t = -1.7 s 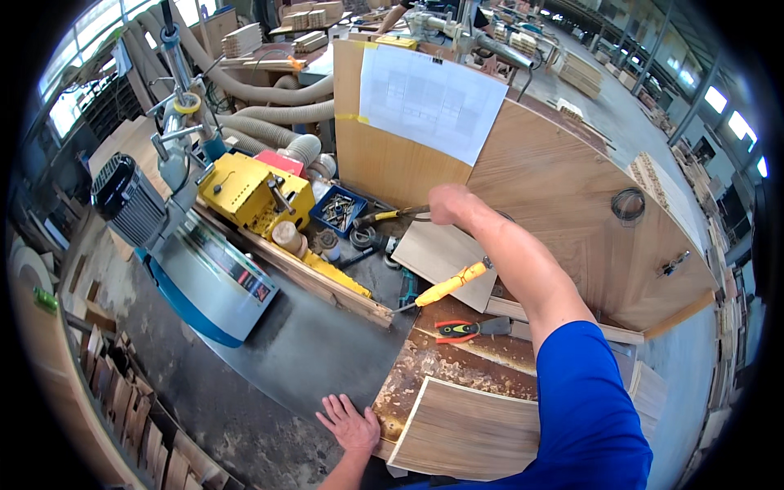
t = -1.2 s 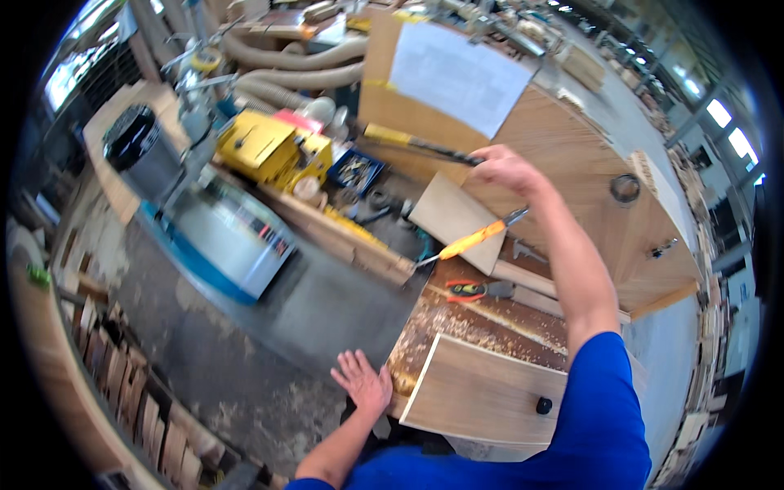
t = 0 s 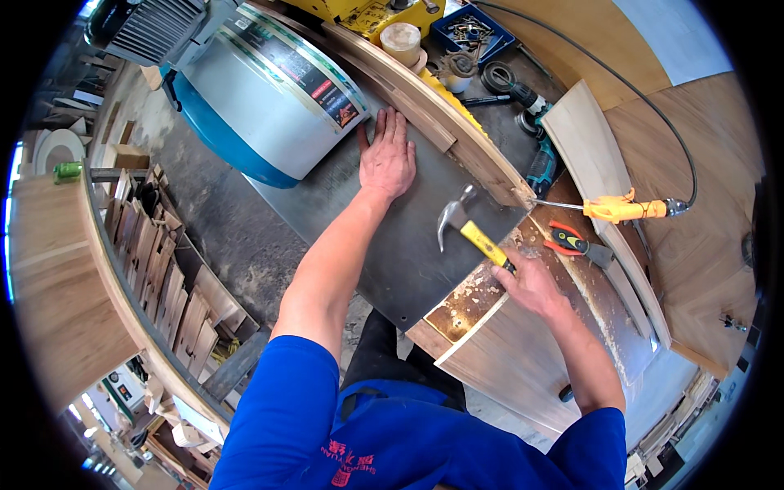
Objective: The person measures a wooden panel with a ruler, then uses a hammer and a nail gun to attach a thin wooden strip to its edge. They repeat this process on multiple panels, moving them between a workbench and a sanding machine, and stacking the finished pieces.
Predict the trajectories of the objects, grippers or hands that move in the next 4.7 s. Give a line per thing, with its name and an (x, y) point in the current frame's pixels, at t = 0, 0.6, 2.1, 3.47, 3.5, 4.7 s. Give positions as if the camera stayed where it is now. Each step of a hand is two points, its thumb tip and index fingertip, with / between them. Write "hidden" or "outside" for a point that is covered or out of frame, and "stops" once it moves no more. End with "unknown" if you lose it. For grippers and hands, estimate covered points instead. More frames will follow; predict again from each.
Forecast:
claw hammer with yellow and black handle: (479, 239) (449, 269) (505, 263) (571, 112) stops
yellow-orange air blow gun on a hose: (622, 209) (622, 209) (622, 209) (623, 280) (623, 283) (614, 175)
right hand: (496, 270)/(500, 251) (478, 287)/(476, 265) (517, 296)/(516, 274) (621, 253)/(625, 247) (622, 256)/(625, 250) (630, 132)/(636, 138)

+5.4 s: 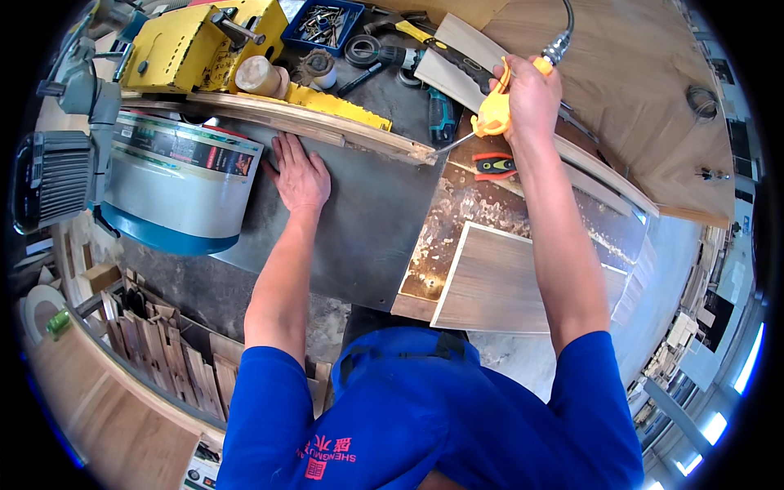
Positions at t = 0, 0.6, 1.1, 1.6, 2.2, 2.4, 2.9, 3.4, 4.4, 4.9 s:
yellow-orange air blow gun on a hose: (500, 105) (509, 121) (506, 120) (517, 107) stops
long wooden panel with pale edging: (529, 284) (529, 284) (529, 284) (529, 284) (529, 284) (532, 281) (533, 287) (536, 302) (394, 301) (317, 295)
small round black tape measure: (573, 299) (573, 299) (573, 299) (573, 299) (573, 299) (568, 289) (603, 210) stops
left hand: (313, 155)/(288, 133) (312, 154)/(288, 132) (313, 153)/(288, 131) (314, 150)/(291, 129) (425, 315)/(418, 285) (429, 314)/(413, 288) (423, 313)/(413, 319) (420, 365)/(427, 354) (258, 402)/(262, 392) (256, 409)/(266, 404)
right hand: (512, 57)/(524, 60) (529, 76)/(538, 82) (526, 75)/(532, 74) (558, 125)/(539, 121) (539, 314)/(554, 311) (557, 289)/(575, 279) (557, 299)/(564, 298) (570, 312)/(554, 294) (473, 314)/(443, 308) (370, 311)/(377, 317)

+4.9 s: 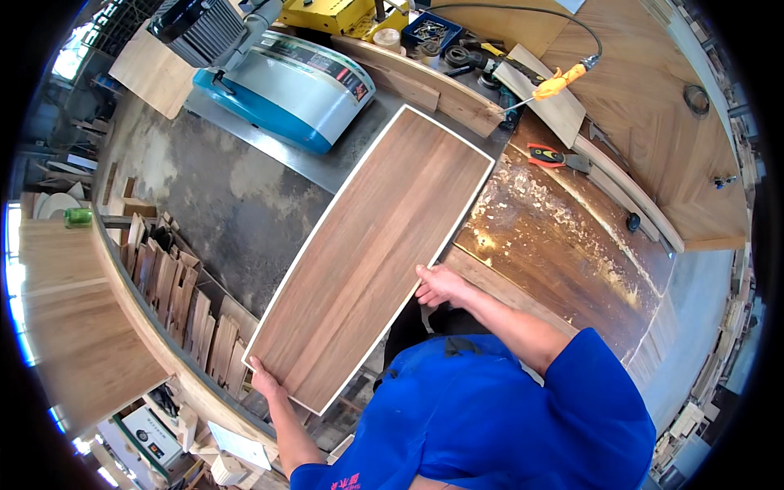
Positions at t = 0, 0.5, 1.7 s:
long wooden panel with pale edging: (365, 251) (361, 232) (320, 203)
left hand: (251, 356)/(262, 361) (249, 331)/(260, 339) (312, 263)/(268, 242)
right hand: (417, 267)/(419, 282) (438, 223)/(423, 188) (396, 158)/(387, 139)

